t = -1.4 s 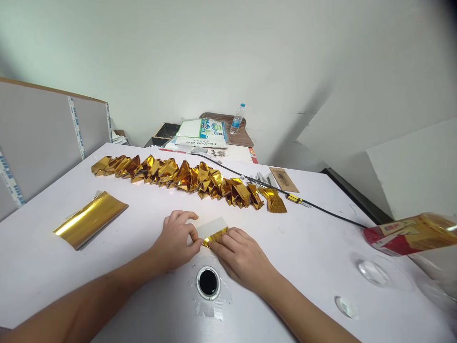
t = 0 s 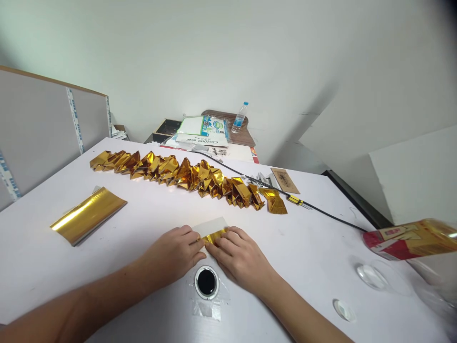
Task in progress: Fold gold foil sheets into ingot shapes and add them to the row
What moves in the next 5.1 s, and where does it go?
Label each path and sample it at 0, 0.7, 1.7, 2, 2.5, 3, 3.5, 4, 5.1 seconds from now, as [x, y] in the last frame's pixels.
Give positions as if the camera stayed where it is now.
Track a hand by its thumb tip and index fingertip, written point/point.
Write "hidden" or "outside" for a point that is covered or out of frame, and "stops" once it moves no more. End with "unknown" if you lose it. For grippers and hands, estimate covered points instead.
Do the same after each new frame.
left hand: [205, 253]/[201, 252] [196, 247]/[201, 247] [204, 264]/[213, 257] [205, 259]/[212, 256] [197, 250]/[208, 249] [199, 262]/[206, 261] [207, 256]/[214, 246] [199, 242]/[204, 235] [199, 236]/[199, 239]
right hand: [215, 250]/[205, 245] [210, 261]/[206, 248] [216, 255]/[213, 256] [215, 253]/[216, 259] [216, 254]/[217, 258] [217, 254]/[216, 255] [213, 256]/[210, 251] [216, 245]/[215, 235] [221, 234]/[219, 238]

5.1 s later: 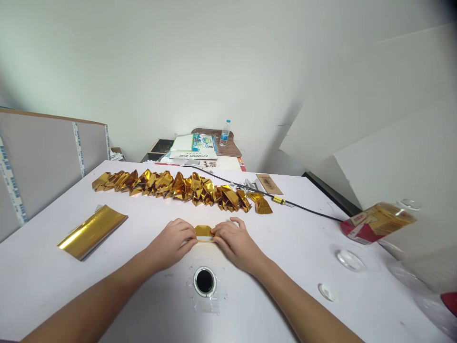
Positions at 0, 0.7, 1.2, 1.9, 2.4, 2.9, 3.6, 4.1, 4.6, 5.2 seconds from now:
left hand: [196, 241]/[196, 245] [194, 237]/[191, 242] [194, 237]/[191, 241] [185, 248]/[204, 243] [191, 249]/[204, 243] [191, 249]/[203, 244] [185, 246]/[199, 247] [183, 246]/[190, 251] [184, 244]/[184, 249] [192, 237]/[192, 242]
right hand: [215, 237]/[214, 241] [213, 235]/[216, 240] [213, 234]/[216, 239] [219, 243]/[203, 240] [218, 247]/[204, 241] [217, 248]/[203, 240] [214, 248]/[208, 246] [224, 247]/[221, 252] [225, 247]/[225, 253] [215, 243]/[211, 239]

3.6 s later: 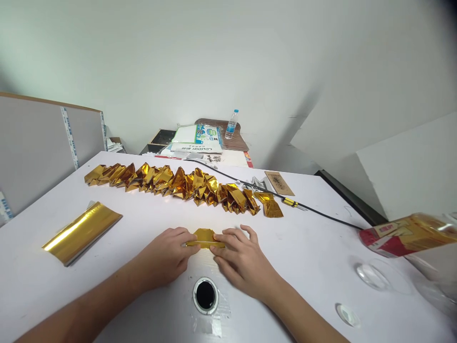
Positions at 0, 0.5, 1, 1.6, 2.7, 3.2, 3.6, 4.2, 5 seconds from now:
left hand: [184, 252]/[199, 253] [182, 252]/[189, 258] [182, 250]/[183, 255] [191, 243]/[191, 247] [200, 265]/[208, 269] [198, 266]/[201, 272] [197, 269]/[203, 273] [201, 267]/[204, 271] [205, 275]/[208, 271]
right hand: [217, 256]/[209, 252] [227, 255]/[224, 261] [229, 255]/[229, 262] [217, 250]/[213, 245] [214, 257]/[212, 263] [214, 256]/[214, 259] [215, 257]/[215, 257] [217, 256]/[215, 258] [219, 266]/[208, 264]

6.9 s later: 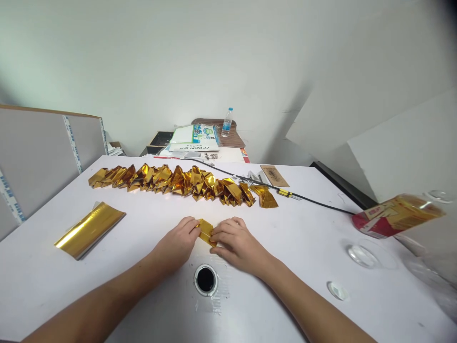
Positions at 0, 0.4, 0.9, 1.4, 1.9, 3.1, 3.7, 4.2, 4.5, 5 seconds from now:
gold foil sheet: [206, 231] [208, 229] [209, 232] [211, 238] [210, 235] [210, 239] [208, 239] [208, 235] stops
left hand: [191, 237]/[203, 236] [203, 240]/[207, 239] [209, 247]/[211, 246] [206, 250]/[207, 251] [205, 248]/[205, 250] [206, 244]/[209, 245] [193, 240]/[195, 241] [194, 241]/[194, 244] [195, 240]/[200, 243] [197, 242]/[205, 245]
right hand: [209, 250]/[210, 244] [212, 241]/[212, 246] [212, 245]/[213, 252] [217, 251]/[209, 253] [218, 252]/[207, 255] [217, 261]/[213, 259] [219, 249]/[217, 249] [221, 240]/[221, 244] [219, 242]/[221, 244] [217, 241]/[219, 245]

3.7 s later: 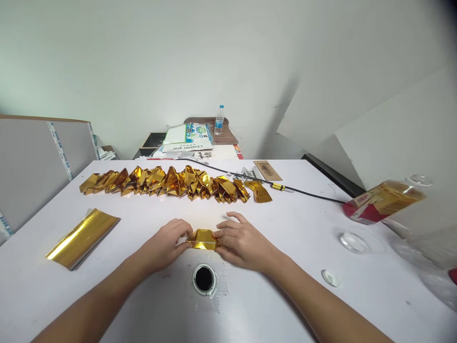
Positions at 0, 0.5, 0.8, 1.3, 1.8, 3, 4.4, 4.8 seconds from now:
left hand: [190, 241]/[192, 242] [191, 242]/[191, 244] [191, 241]/[197, 244] [194, 243]/[202, 245] [189, 237]/[193, 238] [179, 252]/[198, 241] [193, 247]/[194, 245] [192, 239]/[199, 231]
right hand: [216, 248]/[214, 248] [218, 239]/[218, 243] [216, 241]/[218, 243] [214, 240]/[216, 244] [215, 234]/[214, 241] [222, 244]/[208, 243] [210, 233]/[206, 231] [211, 236]/[209, 233]

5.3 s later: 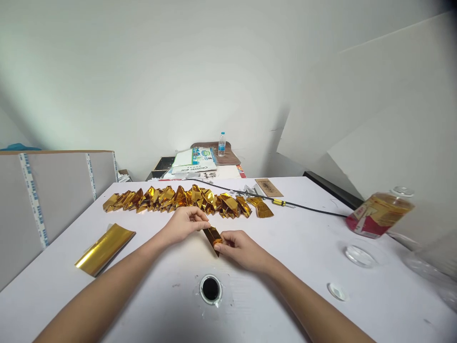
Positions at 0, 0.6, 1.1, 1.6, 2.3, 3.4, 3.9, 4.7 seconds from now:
gold foil sheet: [213, 238] [196, 196] [169, 196] [168, 201] hidden hidden hidden hidden
gold foil sheet: [105, 249] [105, 249] hidden hidden [115, 240] [207, 232] [211, 227] [211, 232]
left hand: [210, 226]/[207, 222] [200, 199]/[195, 206] [180, 193]/[174, 192] [178, 193]/[176, 195] [123, 243]/[117, 242] [199, 220]/[195, 226] [195, 230]/[195, 224] [199, 231]/[196, 231]
right hand: [214, 246]/[223, 255] [210, 241]/[208, 238] [209, 256]/[204, 251] [209, 256]/[204, 252] [208, 257]/[204, 256] [219, 235]/[218, 244] [223, 232]/[217, 226] [223, 226]/[222, 229]

